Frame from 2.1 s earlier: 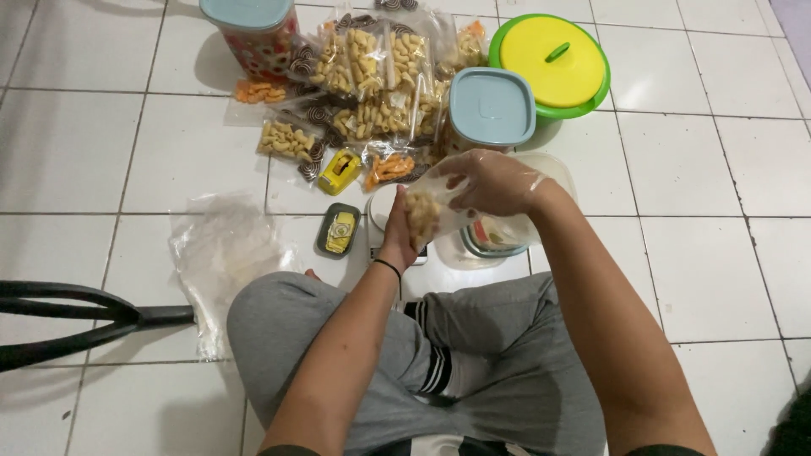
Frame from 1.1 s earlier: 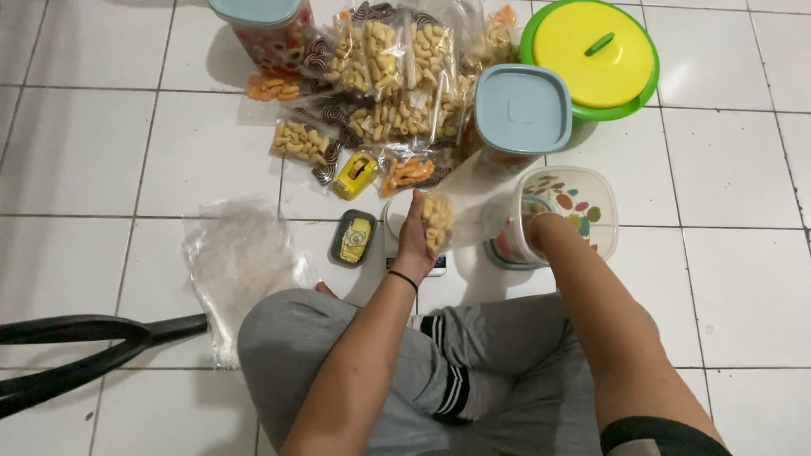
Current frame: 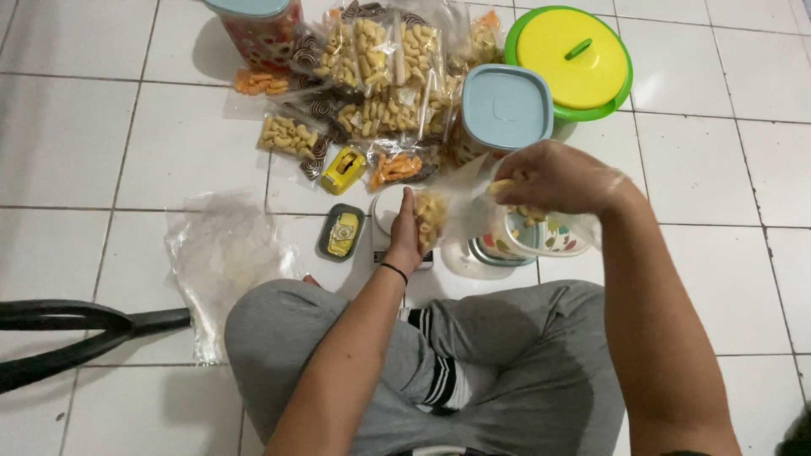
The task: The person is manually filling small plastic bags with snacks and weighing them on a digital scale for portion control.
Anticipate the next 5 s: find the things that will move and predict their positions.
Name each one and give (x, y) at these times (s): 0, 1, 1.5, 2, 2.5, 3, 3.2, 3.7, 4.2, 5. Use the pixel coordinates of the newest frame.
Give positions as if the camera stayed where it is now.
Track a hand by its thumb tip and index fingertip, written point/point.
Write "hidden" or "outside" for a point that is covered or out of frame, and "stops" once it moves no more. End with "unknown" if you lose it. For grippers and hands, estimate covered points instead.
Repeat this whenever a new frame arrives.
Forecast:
clear plastic bag of pale yellow snacks: (433, 215) (410, 185) (414, 187) (401, 200) (401, 205) (406, 206) (406, 207) (407, 210) (406, 210) (504, 226)
left hand: (405, 191)/(428, 206) (375, 178)/(400, 178) (391, 171)/(370, 165) (377, 190)/(354, 192) (356, 197)/(355, 198) (383, 200)/(385, 198) (384, 199)/(386, 199) (384, 198)/(385, 195) (384, 200)/(384, 196) (492, 218)/(480, 214)
right hand: (502, 206)/(499, 191) (423, 196)/(479, 141) (432, 170)/(430, 168) (426, 186)/(428, 187) (440, 223)/(446, 213) (448, 220)/(446, 220) (447, 219)/(447, 220) (448, 218)/(444, 224) (440, 194)/(453, 196) (512, 232)/(522, 211)

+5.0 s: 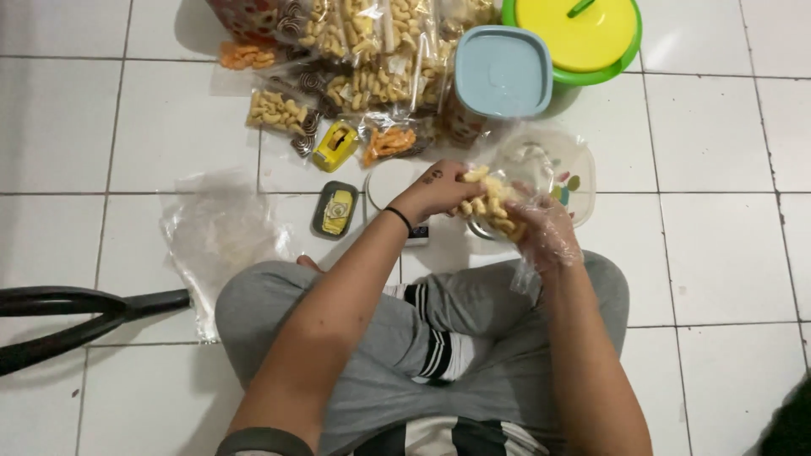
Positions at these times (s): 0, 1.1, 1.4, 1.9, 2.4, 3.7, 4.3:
clear plastic bag of pale yellow snacks: (497, 198) (510, 210) (449, 203) (424, 192) (426, 187) (397, 183) (399, 182)
left hand: (483, 190)/(473, 185) (499, 178)/(499, 180) (425, 174)/(430, 179) (410, 194)/(408, 183) (404, 183)/(402, 178) (355, 150)/(358, 148) (362, 151)/(364, 152)
right hand: (504, 204)/(516, 181) (528, 206)/(529, 200) (471, 193)/(475, 184) (445, 171)/(446, 171) (439, 175)/(443, 170) (445, 188)/(448, 183) (423, 174)/(441, 164)

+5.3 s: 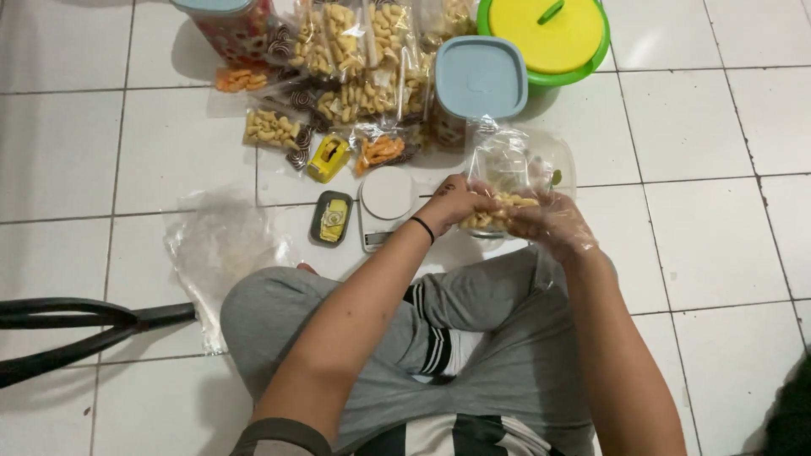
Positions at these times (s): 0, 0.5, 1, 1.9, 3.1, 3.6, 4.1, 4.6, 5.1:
clear plastic bag of pale yellow snacks: (502, 205) (514, 205) (519, 205) (510, 213) (505, 217) (483, 225) (374, 231) (370, 232) (385, 202)
left hand: (494, 204)/(491, 202) (511, 195)/(505, 195) (512, 184)/(507, 191) (501, 183)/(500, 184) (496, 186)/(497, 192) (469, 199)/(466, 203) (354, 230)/(348, 215) (349, 225)/(347, 220) (356, 208)/(352, 206)
right hand: (510, 210)/(516, 192) (532, 195)/(531, 205) (535, 191)/(537, 196) (539, 202)/(536, 195) (539, 193)/(543, 188) (526, 183)/(537, 181) (385, 202)/(385, 198) (374, 210)/(373, 203) (407, 186)/(404, 183)

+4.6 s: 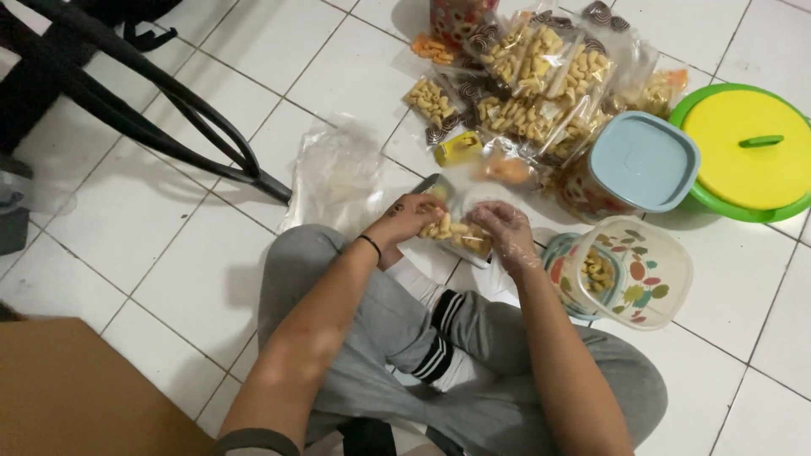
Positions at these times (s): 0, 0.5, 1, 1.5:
clear plastic bag of pale yellow snacks: (457, 227) (485, 212) stops
left hand: (443, 213)/(443, 208) (457, 203)/(454, 200) (426, 204)/(425, 204) (436, 207)/(434, 208)
right hand: (473, 211)/(475, 206) (512, 210)/(511, 206) (511, 222)/(522, 216) (508, 224)/(505, 217)

